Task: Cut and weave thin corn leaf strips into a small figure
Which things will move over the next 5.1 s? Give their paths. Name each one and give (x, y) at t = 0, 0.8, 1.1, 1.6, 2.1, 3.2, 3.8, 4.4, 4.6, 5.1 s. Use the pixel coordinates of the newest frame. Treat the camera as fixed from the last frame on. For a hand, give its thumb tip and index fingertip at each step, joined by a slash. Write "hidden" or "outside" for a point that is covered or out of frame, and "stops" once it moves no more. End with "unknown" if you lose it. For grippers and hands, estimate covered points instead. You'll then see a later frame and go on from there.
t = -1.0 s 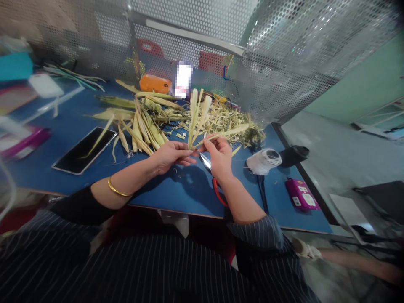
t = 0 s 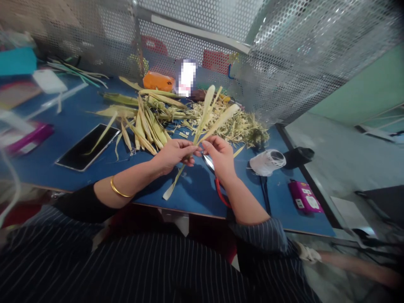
bunch of thin corn leaf strips: (195, 144) (193, 143) (194, 144) (196, 148) (199, 148) (196, 149) (196, 151) (192, 149) (190, 146) (186, 148)
left hand: (201, 147)/(200, 153) (198, 144)/(197, 144) (200, 146)/(200, 148) (203, 156)/(202, 154) (204, 158)/(205, 156) (203, 152)/(197, 148) (205, 157)/(197, 150) (200, 154)/(203, 150) (195, 146)/(196, 143) (193, 143)/(195, 138)
right hand: (203, 142)/(205, 146) (204, 143)/(207, 150) (198, 147)/(204, 158) (203, 142)/(204, 149) (200, 145)/(206, 156) (207, 143)/(210, 150) (206, 144)/(207, 150) (204, 144)/(204, 146) (210, 141)/(209, 138) (183, 159)/(189, 168)

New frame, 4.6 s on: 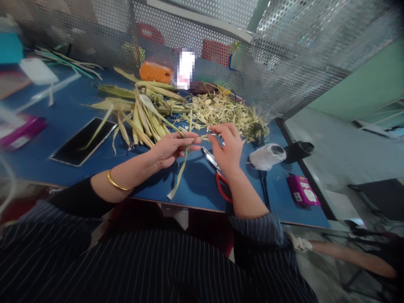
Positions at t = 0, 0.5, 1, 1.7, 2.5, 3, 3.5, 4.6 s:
left hand: (195, 141)/(196, 137) (193, 137)/(195, 132) (195, 140)/(196, 136) (192, 140)/(193, 141) (187, 131)/(191, 131) (187, 134)/(190, 129) (192, 140)/(194, 137) (196, 146)/(197, 145)
right hand: (210, 135)/(209, 132) (183, 154)/(188, 163) (195, 146)/(199, 153) (191, 157)/(188, 157) (190, 154)/(184, 153) (190, 151)/(189, 151) (195, 149)/(193, 149) (203, 138)/(207, 147)

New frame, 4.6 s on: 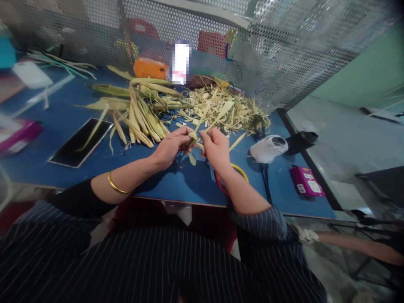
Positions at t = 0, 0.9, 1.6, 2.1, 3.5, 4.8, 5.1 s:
left hand: (192, 141)/(193, 140) (197, 138)/(190, 142) (200, 145)/(195, 144) (196, 140)/(194, 146) (192, 135)/(188, 132) (194, 134)/(190, 137) (195, 135)/(191, 139)
right hand: (200, 133)/(204, 142) (200, 138)/(195, 139) (199, 137)/(205, 144) (199, 136)/(203, 143) (194, 147)/(191, 144) (207, 133)/(201, 133) (207, 133)/(200, 133)

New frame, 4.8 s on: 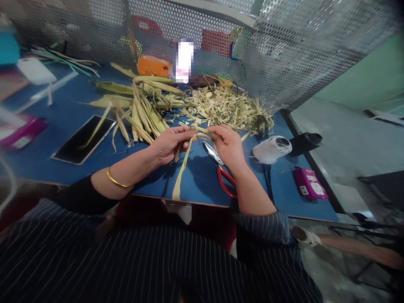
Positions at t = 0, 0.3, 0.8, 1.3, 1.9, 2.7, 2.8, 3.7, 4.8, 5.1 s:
bunch of thin corn leaf strips: (194, 137) (195, 138) (196, 138) (196, 140) (198, 142) (206, 160) (208, 161) (200, 141) (198, 134) (196, 132)
right hand: (211, 133)/(204, 133) (211, 132)/(204, 132) (209, 134)/(201, 134) (209, 136)/(202, 136) (208, 137)/(197, 128) (208, 128)/(206, 136) (217, 124)/(210, 132) (210, 130)/(208, 133) (215, 131)/(212, 127) (192, 149)/(188, 145)

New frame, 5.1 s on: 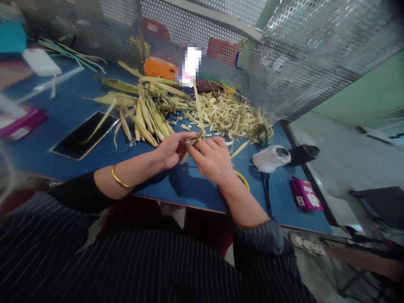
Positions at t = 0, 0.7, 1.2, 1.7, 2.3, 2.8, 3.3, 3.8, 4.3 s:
bunch of thin corn leaf strips: (199, 136) (195, 138) (196, 139) (194, 140) (197, 138) (197, 142) (205, 161) (198, 144) (195, 145)
left hand: (197, 135)/(197, 137) (201, 141)/(201, 140) (202, 144)/(201, 141) (203, 142)/(201, 139) (197, 140)/(201, 132) (202, 144)/(201, 145) (209, 166)/(200, 173) (204, 139)/(203, 146) (203, 144)/(199, 150)
right hand: (195, 152)/(190, 148) (192, 156)/(189, 158) (191, 158)/(188, 160) (188, 163)/(184, 166) (201, 148)/(201, 141) (203, 144)/(202, 143) (205, 138)/(209, 145) (204, 148)/(202, 151) (208, 143)/(203, 146)

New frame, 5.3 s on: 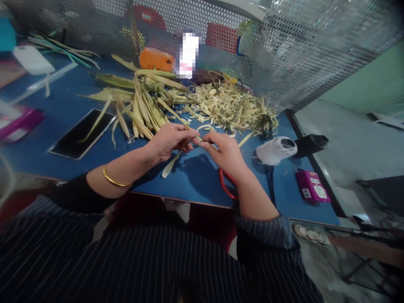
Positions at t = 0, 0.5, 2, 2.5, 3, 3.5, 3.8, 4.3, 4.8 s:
bunch of thin corn leaf strips: (194, 137) (197, 136) (196, 133) (194, 133) (195, 133) (197, 136) (200, 143) (197, 136) (200, 131)
left hand: (200, 131)/(197, 138) (201, 132)/(200, 141) (201, 135)/(200, 130) (198, 132)/(195, 125) (200, 132)/(197, 132) (200, 127)/(198, 138) (206, 142)/(200, 147) (202, 132)/(199, 140) (198, 128)/(202, 134)
right hand: (202, 142)/(204, 147) (208, 136)/(206, 137) (198, 144)/(203, 152) (196, 142)/(199, 151) (200, 139)/(199, 143) (205, 132)/(202, 135) (203, 134)/(208, 142) (205, 131)/(203, 142) (206, 134)/(205, 138)

